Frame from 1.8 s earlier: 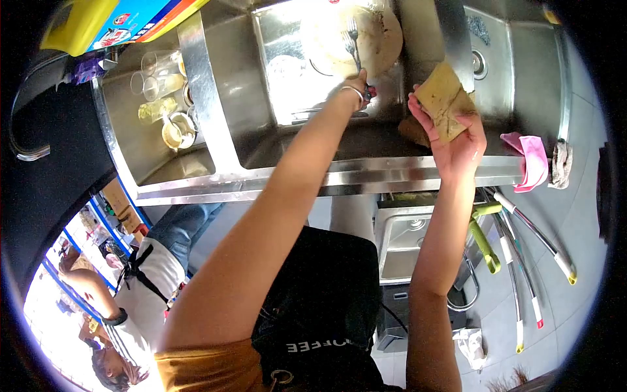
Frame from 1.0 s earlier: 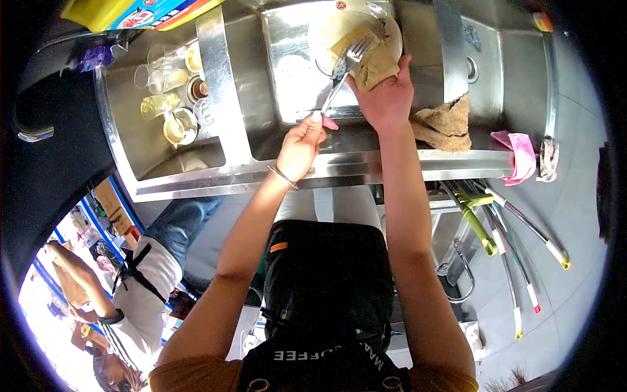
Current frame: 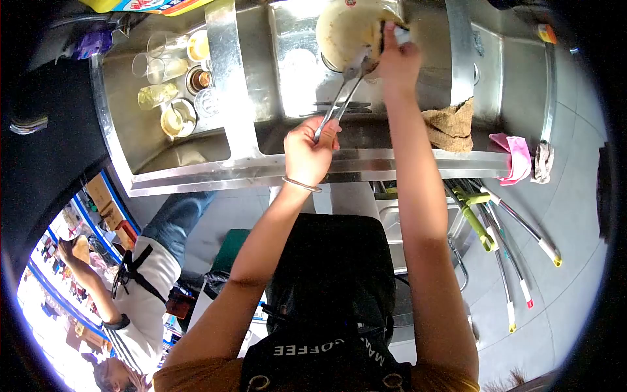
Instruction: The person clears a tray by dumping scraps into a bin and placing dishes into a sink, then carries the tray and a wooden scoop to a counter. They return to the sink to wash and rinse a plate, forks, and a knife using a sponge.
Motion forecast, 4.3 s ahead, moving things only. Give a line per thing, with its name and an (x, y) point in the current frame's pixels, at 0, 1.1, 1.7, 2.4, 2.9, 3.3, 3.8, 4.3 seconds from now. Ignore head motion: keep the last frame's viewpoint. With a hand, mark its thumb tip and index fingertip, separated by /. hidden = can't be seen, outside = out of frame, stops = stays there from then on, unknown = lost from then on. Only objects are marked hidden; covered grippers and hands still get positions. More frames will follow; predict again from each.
yellow-green sponge: (388, 36) (348, 64) (380, 24) (390, 63) (381, 50) (381, 52) (423, 55) (354, 65)
pair of metal forks: (344, 92) (335, 48) (335, 69) (322, 48) (353, 56) (365, 67) (363, 71) (354, 101)
left hand: (334, 121)/(336, 132) (330, 90)/(334, 96) (323, 102)/(331, 112) (304, 85)/(306, 69) (318, 80)/(337, 58) (344, 88)/(346, 73) (339, 82)/(336, 83) (335, 106)/(343, 125)
right hand: (396, 27)/(388, 39) (335, 61)/(333, 65) (373, 24)/(373, 33) (398, 50)/(386, 60) (399, 40)/(391, 36) (394, 41)/(391, 46) (432, 50)/(422, 51) (372, 59)/(364, 55)

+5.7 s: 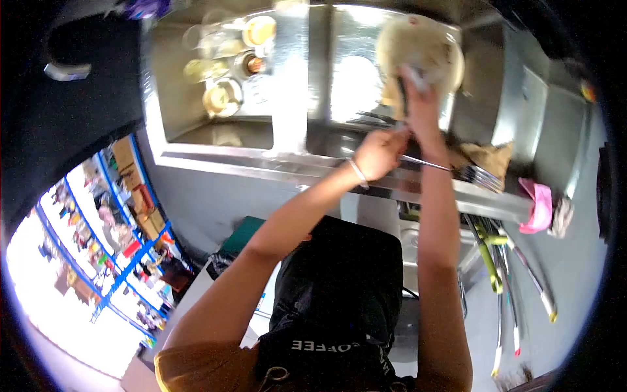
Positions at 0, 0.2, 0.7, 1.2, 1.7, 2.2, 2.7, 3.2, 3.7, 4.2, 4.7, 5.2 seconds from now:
yellow-green sponge: (397, 93) (395, 88) (404, 75) (414, 70) (426, 126) (433, 125) (441, 124) stops
pair of metal forks: (423, 157) (426, 141) (419, 159) (403, 150) (388, 119) (381, 119) (363, 116) (383, 101) (383, 20) (393, 7) (404, 5) (381, 24)
metal table knife: (372, 120) (372, 120) (372, 120) (372, 120) (372, 120) (372, 120) (399, 119) (386, 101) (395, 3) outside outside (383, 17)
left hand: (408, 145)/(406, 151) (406, 121)/(403, 142) (399, 132)/(395, 150) (392, 131)/(379, 150) (375, 115)/(361, 126) (374, 119)/(356, 117) (351, 120)/(351, 116) (391, 108)/(390, 96) (392, 38)/(392, 42) (406, 24)/(408, 31) (414, 25)/(415, 33) (393, 33)/(385, 36)
right hand: (405, 76)/(412, 72) (412, 65)/(415, 73) (407, 67)/(409, 61) (405, 57)/(408, 69) (431, 134)/(430, 117) (424, 116)/(423, 107) (374, 120)/(375, 118) (391, 95)/(396, 85) outside outside outside outside

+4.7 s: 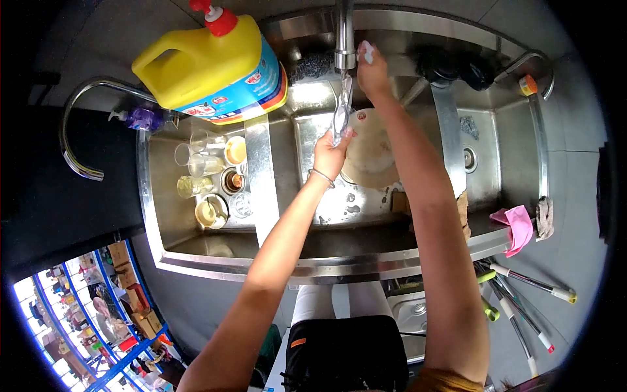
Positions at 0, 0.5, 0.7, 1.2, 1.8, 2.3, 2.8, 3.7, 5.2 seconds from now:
pair of metal forks: (340, 116) (328, 136) (330, 142) (346, 133) (334, 147) (344, 143) (331, 161) (346, 141) (330, 122)
metal table knife: (343, 103) (326, 131) (326, 140) (345, 128) (330, 146) (334, 139) (337, 158) (345, 141) (327, 120)
left hand: (351, 131)/(354, 137) (338, 141)/(333, 145) (338, 150)/(331, 154) (348, 150)/(350, 150) (335, 153)/(340, 170) (343, 139)/(353, 145) (334, 149)/(350, 156) (345, 129)/(355, 143) (338, 118)/(345, 111)
right hand: (362, 47)/(363, 45) (328, 109)/(324, 103) (310, 100)/(308, 108) (335, 132)/(335, 126) (326, 124)/(329, 114) (343, 122)/(341, 131) (342, 117)/(331, 119) (336, 104)/(329, 114) (348, 140)/(349, 147)

